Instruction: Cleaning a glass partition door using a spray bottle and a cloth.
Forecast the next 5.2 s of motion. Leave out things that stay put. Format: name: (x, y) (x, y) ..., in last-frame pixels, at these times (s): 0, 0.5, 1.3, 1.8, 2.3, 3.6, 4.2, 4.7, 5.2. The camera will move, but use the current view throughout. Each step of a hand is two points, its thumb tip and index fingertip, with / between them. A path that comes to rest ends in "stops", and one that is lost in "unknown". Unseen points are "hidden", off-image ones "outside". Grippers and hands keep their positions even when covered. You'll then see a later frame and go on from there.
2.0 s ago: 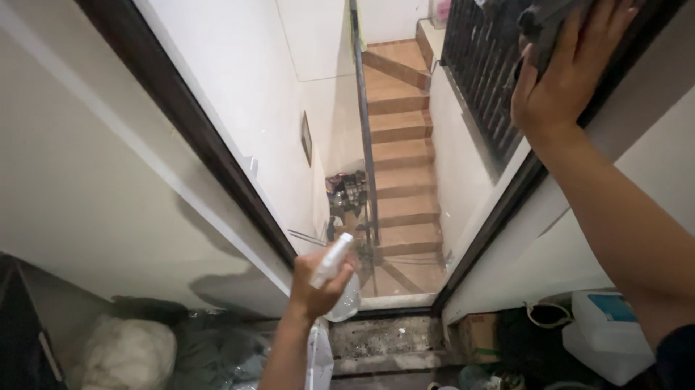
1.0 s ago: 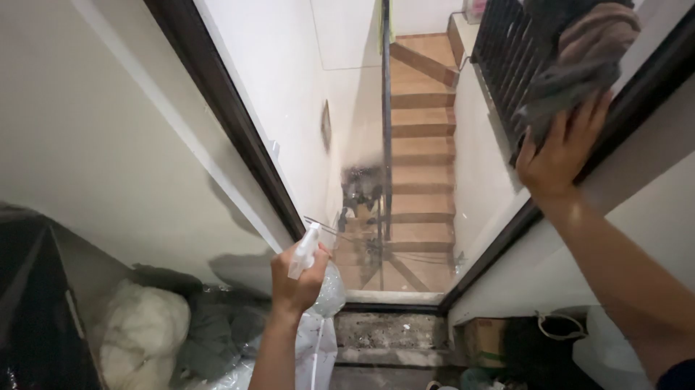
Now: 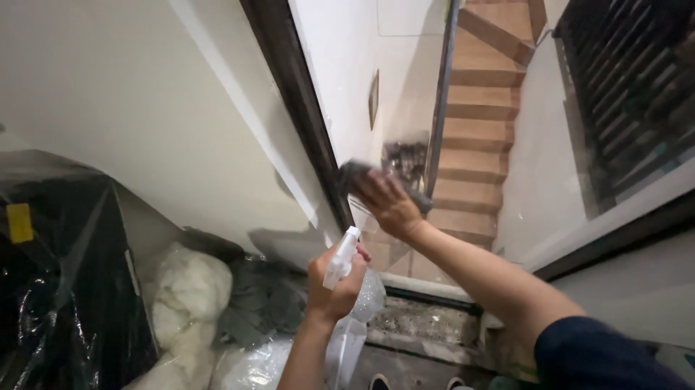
clear spray bottle with white nozzle: (356, 278) (376, 263) (360, 242) (343, 250) (322, 247) (460, 219) (469, 250) (504, 295) (407, 268)
dark grey cloth: (375, 182) (498, 173) (362, 106) (347, 103) outside hidden outside outside outside
left hand: (359, 254)/(364, 253) (379, 236)/(386, 237) (359, 208)/(368, 207) (339, 204)/(346, 205) (325, 206)/(329, 206) (478, 178)/(481, 182) (485, 208)/(491, 217) (534, 267)/(524, 274) (415, 232)/(424, 237)
right hand: (375, 195)/(357, 183) (508, 193)/(491, 182) (382, 129)/(348, 108) (394, 121)/(344, 122) outside unknown

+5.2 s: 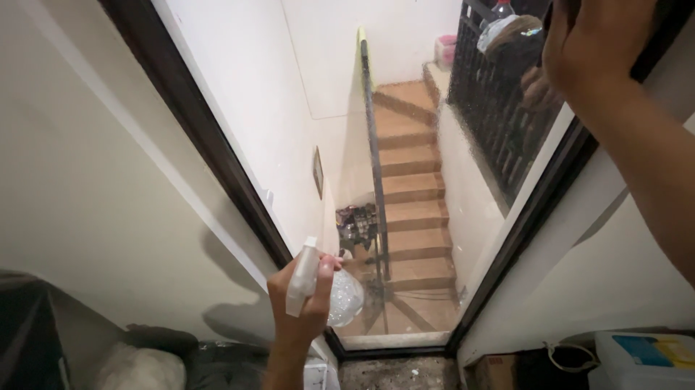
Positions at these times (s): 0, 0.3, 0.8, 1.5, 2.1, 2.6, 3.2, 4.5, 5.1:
clear spray bottle with white nozzle: (328, 287) (406, 317) (318, 304) (339, 314) (301, 312) (275, 307) (307, 275) (307, 265) (304, 272)
dark grey cloth: (548, 22) (540, 30) (544, 41) (540, 56) (493, 127) (292, 202) (552, 49) outside (384, 174)
left hand: (327, 258)/(337, 262) (419, 293)/(422, 297) (321, 274)/(332, 278) (340, 287)/(348, 293) (295, 283)/(303, 282) (270, 279)/(280, 280) (304, 245)/(313, 247) (301, 233)/(310, 233) (300, 237)/(309, 239)
right hand: (579, 16)/(572, 5) (569, 20)/(561, 16) (572, 29)/(564, 23) (555, 60)/(551, 29) (464, 155)/(490, 134) (296, 223)/(279, 207) (504, 86)/(552, 57) (359, 17)/outside (404, 191)/(379, 175)

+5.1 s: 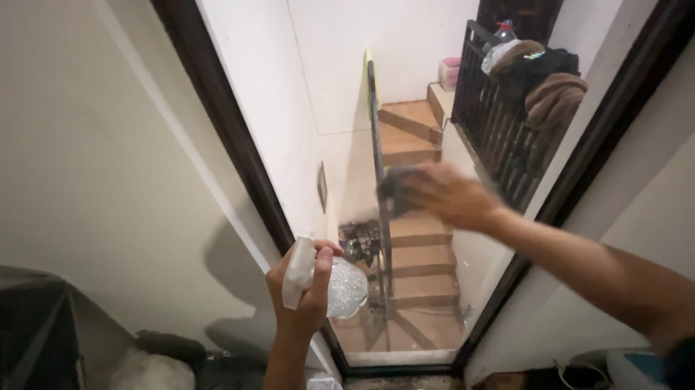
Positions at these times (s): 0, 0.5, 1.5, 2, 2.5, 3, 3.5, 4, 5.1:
clear spray bottle with white nozzle: (328, 282) (394, 285) (384, 334) (383, 330) (353, 303) (332, 288) (327, 290) (333, 288) (338, 302)
dark grey cloth: (402, 188) (577, 35) (555, 75) (543, 96) (532, 116) (536, 113) (528, 112) (526, 124) (471, 166)
left hand: (325, 247)/(333, 249) (401, 258)/(406, 258) (394, 314)/(396, 318) (391, 307)/(393, 314) (358, 281)/(362, 284) (343, 268)/(345, 269) (338, 266)/(340, 268) (345, 265)/(346, 266) (347, 283)/(349, 285)
right hand: (422, 206)/(397, 189) (601, 18)/(596, 22) unknown

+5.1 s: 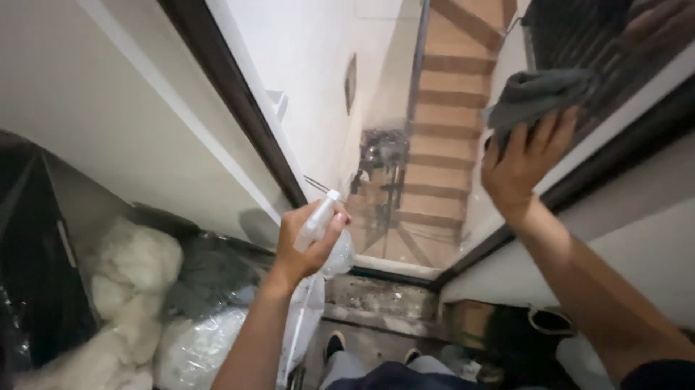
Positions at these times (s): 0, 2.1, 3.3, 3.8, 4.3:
clear spray bottle with white nozzle: (328, 236) (300, 211) (364, 241) (314, 221) (336, 191)
dark grey cloth: (538, 100) outside hidden hidden outside
left hand: (342, 218)/(345, 220) (310, 189)/(317, 191) (385, 223)/(383, 220) (318, 189)/(331, 192) (346, 161)/(354, 161)
right hand: (495, 141)/(521, 116) outside unknown

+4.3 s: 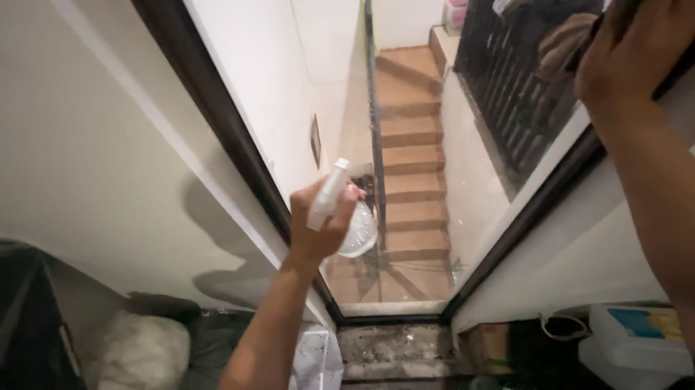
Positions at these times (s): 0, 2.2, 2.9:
clear spray bottle with white nozzle: (345, 212) (213, 244) (238, 236)
dark grey cloth: (608, 24) hidden (319, 198)
left hand: (349, 183)/(355, 183) (195, 207)/(202, 205) (224, 202)/(233, 203)

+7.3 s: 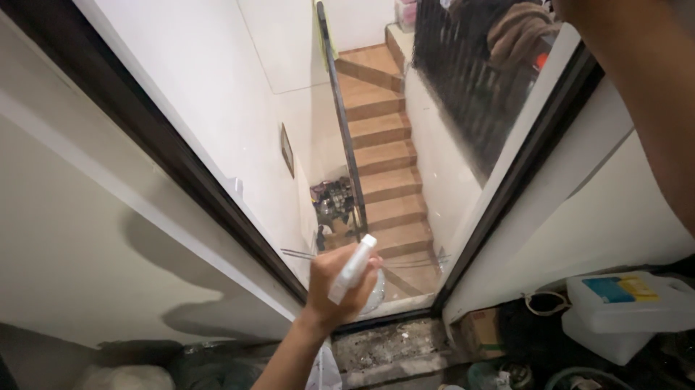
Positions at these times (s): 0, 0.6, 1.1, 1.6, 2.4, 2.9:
clear spray bottle with white nozzle: (361, 277) (349, 298) (346, 316) (334, 316) (298, 315) (296, 315)
dark grey cloth: hidden (523, 38) (519, 55) (514, 65) (394, 181) (350, 247)
left hand: (374, 262)/(378, 261) (360, 283)/(364, 278) (359, 303)/(359, 297) (344, 300)/(345, 301) (304, 294)/(308, 295) (302, 294)/(307, 294)

